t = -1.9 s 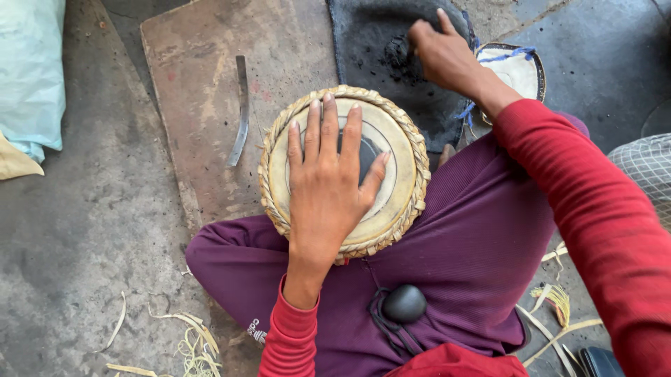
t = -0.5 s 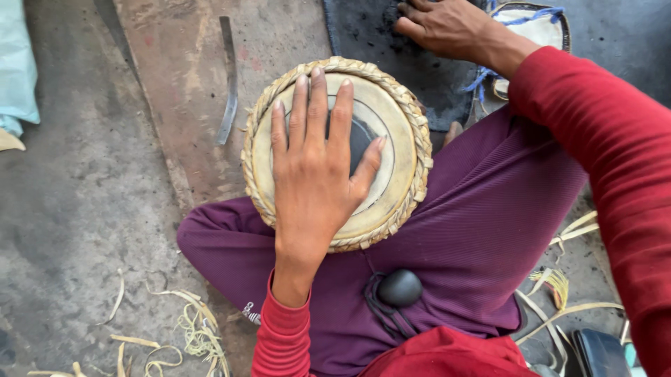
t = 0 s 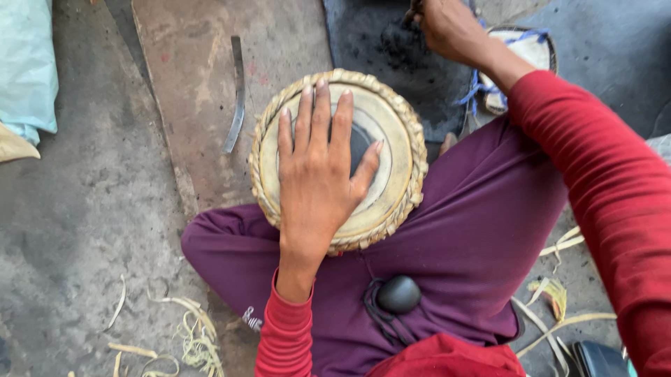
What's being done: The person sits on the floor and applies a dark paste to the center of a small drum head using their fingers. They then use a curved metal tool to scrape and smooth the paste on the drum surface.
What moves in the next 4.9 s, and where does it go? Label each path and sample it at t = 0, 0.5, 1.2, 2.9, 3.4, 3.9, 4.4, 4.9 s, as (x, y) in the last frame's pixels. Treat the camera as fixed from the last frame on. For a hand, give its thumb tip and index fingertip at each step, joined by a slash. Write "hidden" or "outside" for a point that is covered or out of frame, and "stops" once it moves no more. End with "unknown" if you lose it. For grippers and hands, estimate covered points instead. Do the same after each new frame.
dark grey cloth: (399, 54) (399, 54) (399, 53) hidden (397, 45) (384, 50) (374, 53) (374, 53)
left hand: (377, 144)/(344, 91) (378, 145)/(345, 92) (377, 145)/(345, 91) (376, 149)/(345, 95) (376, 146)/(344, 92) (378, 148)/(349, 96) (354, 137)/(330, 84) (302, 106)/(305, 84)
right hand: (411, 14)/outside (406, 9)/outside (407, 32)/(387, 8) unknown

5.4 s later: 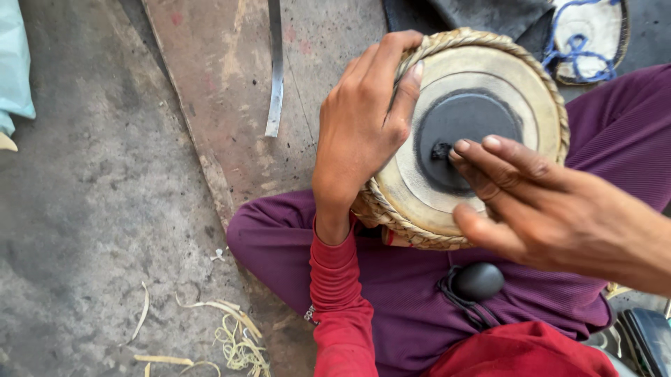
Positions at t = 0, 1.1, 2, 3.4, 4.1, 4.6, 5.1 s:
left hand: (414, 70)/(412, 42) (412, 70)/(407, 41) (408, 70)/(403, 41) (410, 67)/(403, 41) (410, 69)/(404, 41) (402, 66)/(394, 44) (398, 62)/(389, 46)
right hand: (488, 208)/(475, 192) (510, 165)/(506, 142) (526, 156)/(518, 148) (525, 147)/(531, 143) (496, 194)/(470, 156) (493, 187)/(464, 148) (493, 185)/(470, 153)

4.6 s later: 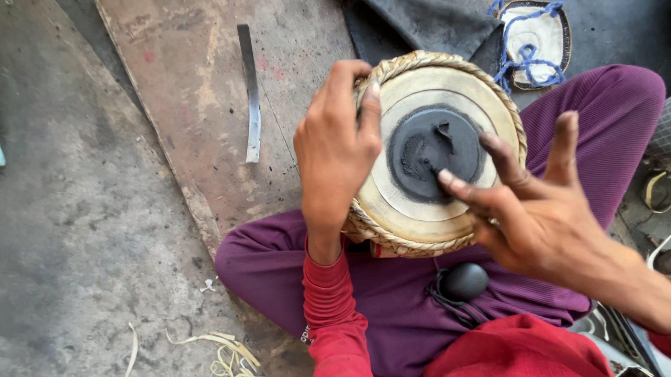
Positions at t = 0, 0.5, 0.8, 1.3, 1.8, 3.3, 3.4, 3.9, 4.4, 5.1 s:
left hand: (371, 90)/(362, 71) (367, 87)/(358, 73) (369, 87)/(358, 73) (371, 88)/(359, 76) (368, 88)/(353, 80) (369, 89)/(350, 91) (371, 89)/(351, 93) (367, 93)/(350, 94) (365, 94)/(350, 91) (333, 97)/(312, 96)
right hand: (467, 192)/(437, 159) (467, 191)/(442, 164) (463, 195)/(453, 162) (478, 200)/(442, 173) (460, 197)/(430, 172) (465, 197)/(456, 177) (462, 206)/(445, 189) (473, 171)/(451, 146) (443, 186)/(415, 168) (507, 129)/(501, 87)

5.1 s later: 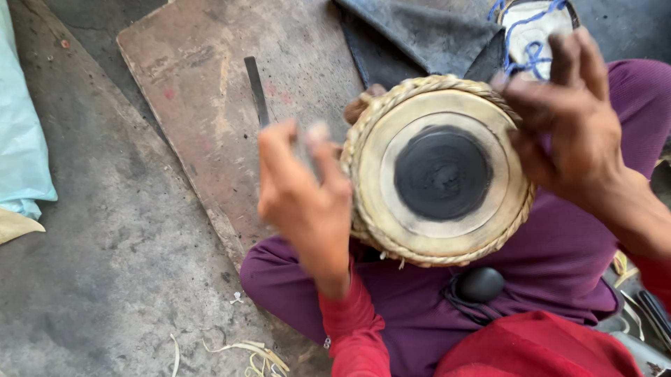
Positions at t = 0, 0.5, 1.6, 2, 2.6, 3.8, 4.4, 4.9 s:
left hand: (336, 131)/(318, 129) (376, 118)/(377, 93) (378, 120)/(377, 95) (376, 121)/(375, 96) (377, 126)/(376, 98) (377, 126)/(375, 101) stops
right hand: (511, 141)/(500, 102) (487, 207)/(453, 192) (482, 211)/(458, 186) (483, 193)/(466, 172) (487, 197)/(465, 178) (482, 178)/(462, 154) (451, 194)/(427, 171) (463, 223)/(445, 205)

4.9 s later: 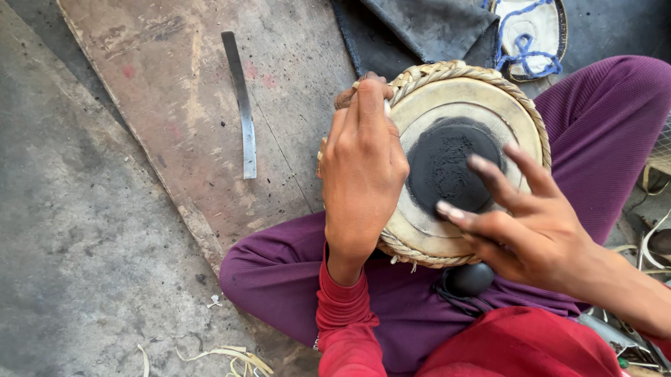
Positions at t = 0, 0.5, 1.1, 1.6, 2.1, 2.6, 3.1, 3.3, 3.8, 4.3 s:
small tabla drum with braided rim: (451, 165) (452, 165) (446, 159) (445, 153) (449, 153) (447, 155) (441, 154) stops
left hand: (383, 118)/(381, 94) (382, 125)/(380, 92) (371, 94)/(349, 63) (390, 102)/(376, 70) (388, 98)/(377, 68) (388, 99)/(377, 69) (379, 97)/(375, 67) (375, 95)/(371, 67) (367, 92)/(363, 68) (365, 94)/(360, 69)
right hand: (468, 224)/(452, 206) (477, 162)/(465, 139) (497, 174)/(483, 156) (469, 188)/(439, 168) (467, 202)/(438, 187) (482, 192)/(463, 170) (463, 162)/(445, 137) (477, 193)/(462, 168) (450, 168)/(431, 138) (451, 208)/(423, 187)

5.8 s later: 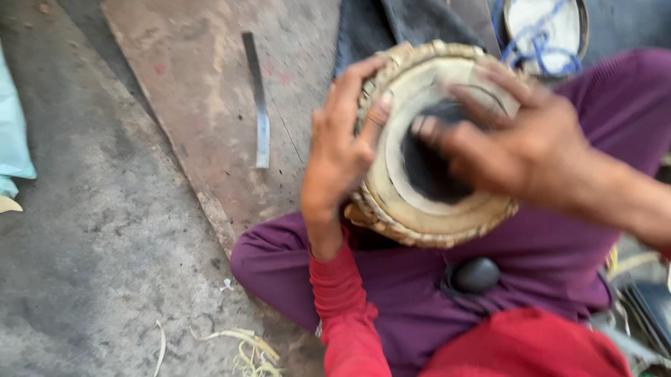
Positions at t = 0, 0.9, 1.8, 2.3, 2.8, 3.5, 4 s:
left hand: (386, 93)/(377, 59) (379, 93)/(378, 61) (379, 94)/(371, 68) (378, 97)/(367, 71) (379, 101)/(367, 78) (372, 105)/(364, 80) (359, 109)/(351, 91)
right hand: (469, 164)/(439, 146) (477, 180)/(456, 153) (468, 206)/(443, 179) (493, 182)/(480, 157) (453, 164)/(431, 140) (459, 195)/(431, 175) (497, 160)/(511, 138)

